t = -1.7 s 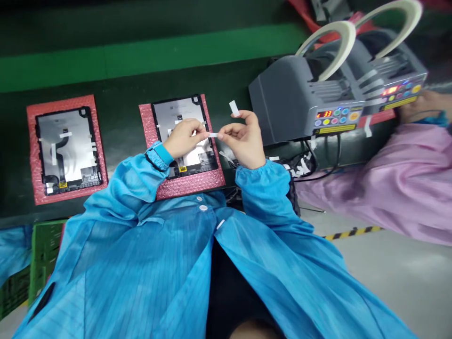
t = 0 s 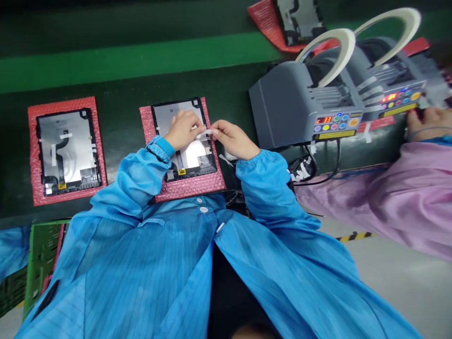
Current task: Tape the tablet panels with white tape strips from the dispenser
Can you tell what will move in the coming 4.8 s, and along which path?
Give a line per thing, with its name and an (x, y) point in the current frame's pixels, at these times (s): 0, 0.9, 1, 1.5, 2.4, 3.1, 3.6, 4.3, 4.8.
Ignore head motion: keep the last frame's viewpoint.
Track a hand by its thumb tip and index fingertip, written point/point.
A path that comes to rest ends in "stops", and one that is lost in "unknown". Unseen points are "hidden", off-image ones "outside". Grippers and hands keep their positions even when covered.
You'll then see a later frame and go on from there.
tablet panel: (184, 140) (184, 140) (184, 140) (184, 141) (178, 141) (73, 151) (63, 153) stops
pink bubble wrap sheet: (182, 151) (182, 151) (182, 151) (183, 153) (175, 144) (71, 156) (63, 157) stops
tablet panel: (300, 19) (300, 19) (300, 19) (300, 19) (300, 19) (300, 19) (231, 56) (198, 74) (202, 105)
pink bubble wrap sheet: (282, 28) (282, 28) (282, 28) (282, 28) (282, 28) (282, 28) (217, 66) (183, 86) (177, 143)
white tape strip: (208, 132) (205, 132) (205, 133) (87, 146) stops
left hand: (204, 125)/(198, 129) (202, 131)/(197, 135) (202, 132)/(197, 132) (160, 112)/(150, 115) (154, 148)/(147, 148) (41, 162)/(44, 163) (148, 140)/(146, 126) (158, 92)/(167, 101) (162, 152)/(160, 144)
right hand: (207, 129)/(209, 136) (207, 130)/(208, 134) (207, 129)/(210, 132) (213, 129)/(210, 131) (184, 124)/(195, 123) (97, 145)/(94, 141) unknown

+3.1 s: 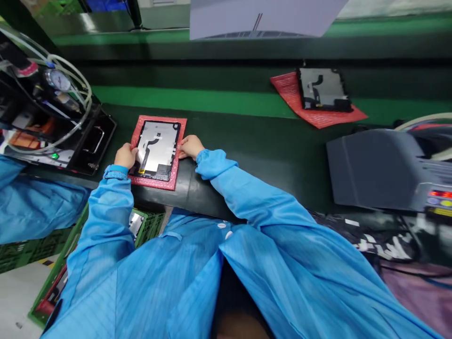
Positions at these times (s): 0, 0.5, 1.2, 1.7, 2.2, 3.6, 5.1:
tablet panel: (323, 89) (299, 105) (274, 121) (279, 142) (245, 165) (256, 168) (256, 168)
pink bubble wrap sheet: (316, 100) (284, 113) (254, 126) (242, 166) (245, 170) (253, 169) (253, 169)
left hand: (134, 151)/(134, 152) (230, 159)/(229, 148) (244, 126)/(246, 133) (226, 172)/(224, 165) (215, 183)/(218, 164) (239, 170)/(245, 167) (276, 187)/(274, 186)

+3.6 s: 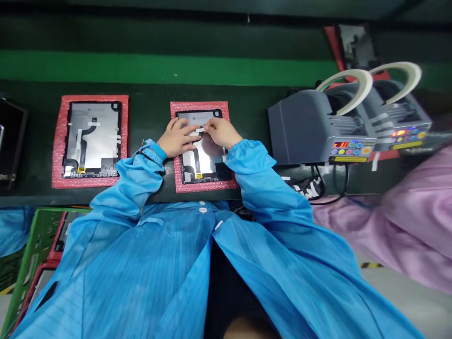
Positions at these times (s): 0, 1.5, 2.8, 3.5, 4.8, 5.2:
white tape strip: (200, 130) (91, 121) stops
white tape strip: hidden (407, 185) (273, 131) (248, 128) (229, 140) (224, 141)
white tape strip: hidden hidden (235, 147) (225, 146) stops
left hand: (195, 149)/(199, 145) (228, 160)/(228, 158) (229, 144)/(223, 147) (220, 143)/(214, 148) (218, 136)/(216, 139) (218, 137)/(213, 141)
right hand: (204, 129)/(204, 134) (355, 170)/(338, 176) (244, 142)/(263, 135) (228, 141)/(241, 133) (230, 140)/(231, 141) (224, 138)/(224, 141)

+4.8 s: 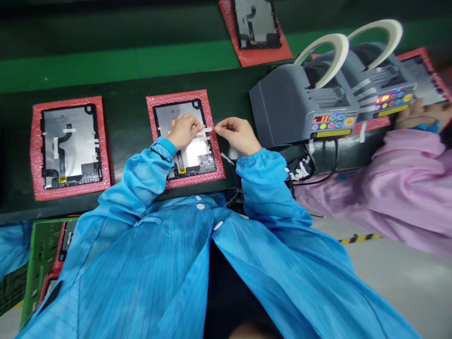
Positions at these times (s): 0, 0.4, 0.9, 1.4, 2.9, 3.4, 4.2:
tablet panel: (184, 139) (184, 139) (184, 139) (183, 141) (66, 148) stops
pink bubble wrap sheet: (185, 139) (185, 139) (185, 139) (185, 141) (66, 150) stops
tablet panel: (256, 21) (256, 21) (256, 21) (256, 21) hidden (186, 112) (183, 142)
pink bubble wrap sheet: (255, 32) (255, 32) (255, 32) (255, 32) hidden (184, 132) (184, 154)
white tape strip: (208, 130) (204, 132) (206, 133) (89, 141) stops
left hand: (199, 127)/(198, 131) (199, 129)/(196, 134) (199, 131)/(195, 133) (157, 139)/(151, 142) (136, 132)/(132, 128) (158, 105)/(159, 113) (151, 139)/(152, 137)

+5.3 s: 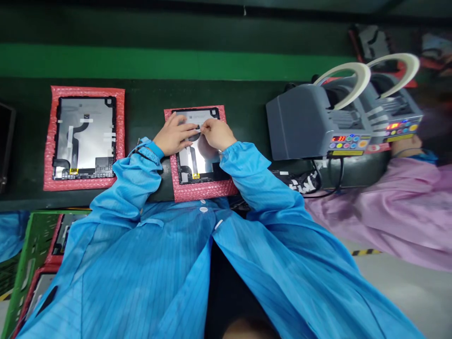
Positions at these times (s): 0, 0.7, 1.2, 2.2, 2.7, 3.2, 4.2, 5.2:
white tape strip: hidden hidden (401, 180) (282, 135) (256, 125) (246, 127) (236, 127) (221, 139)
white tape strip: hidden hidden hidden (254, 153) (233, 144) (227, 142) (222, 146) (223, 146)
left hand: (191, 144)/(199, 135) (198, 140)/(199, 129) (220, 154)/(227, 149) (260, 151)/(242, 150) (228, 142)/(220, 147) (216, 141)/(214, 145) (218, 145)/(213, 148) (214, 136)/(212, 140)
right hand: (202, 129)/(200, 132) (317, 154)/(293, 163) (352, 166)/(330, 171) (253, 153)/(274, 144) (231, 142)/(246, 129) (225, 140)/(239, 130) (217, 141)/(230, 129) (222, 137)/(225, 140)

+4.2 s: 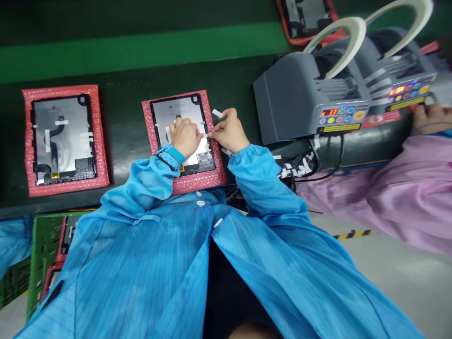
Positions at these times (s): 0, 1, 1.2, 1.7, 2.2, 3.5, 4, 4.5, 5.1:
pink bubble wrap sheet: (184, 144) (184, 144) (184, 144) (184, 144) (185, 143) (84, 146) (60, 146) stops
tablet panel: (309, 15) (309, 15) (309, 15) (309, 15) (309, 15) (309, 15) (218, 8) (190, 34) (189, 133)
pink bubble wrap sheet: (307, 24) (307, 24) (307, 24) (307, 24) (307, 24) (307, 24) (216, 19) (184, 62) (190, 151)
white tape strip: (218, 113) (204, 128) (203, 129) (204, 131) (84, 129) stops
white tape strip: (206, 136) (85, 135) stops
left hand: (202, 135)/(197, 138) (197, 125)/(195, 130) (200, 125)/(195, 131) (200, 127)/(197, 131) (191, 126)/(187, 123) (33, 142)/(29, 139) (15, 133)/(14, 126) (144, 82)/(160, 97) (163, 134)/(157, 120)
right hand: (201, 130)/(214, 116) (204, 125)/(209, 129) (204, 124)/(208, 129) (203, 126)/(208, 131) (213, 137)/(205, 132) (114, 115)/(113, 111) (228, 34)/(240, 18) (200, 57)/(207, 52) (214, 153)/(227, 143)

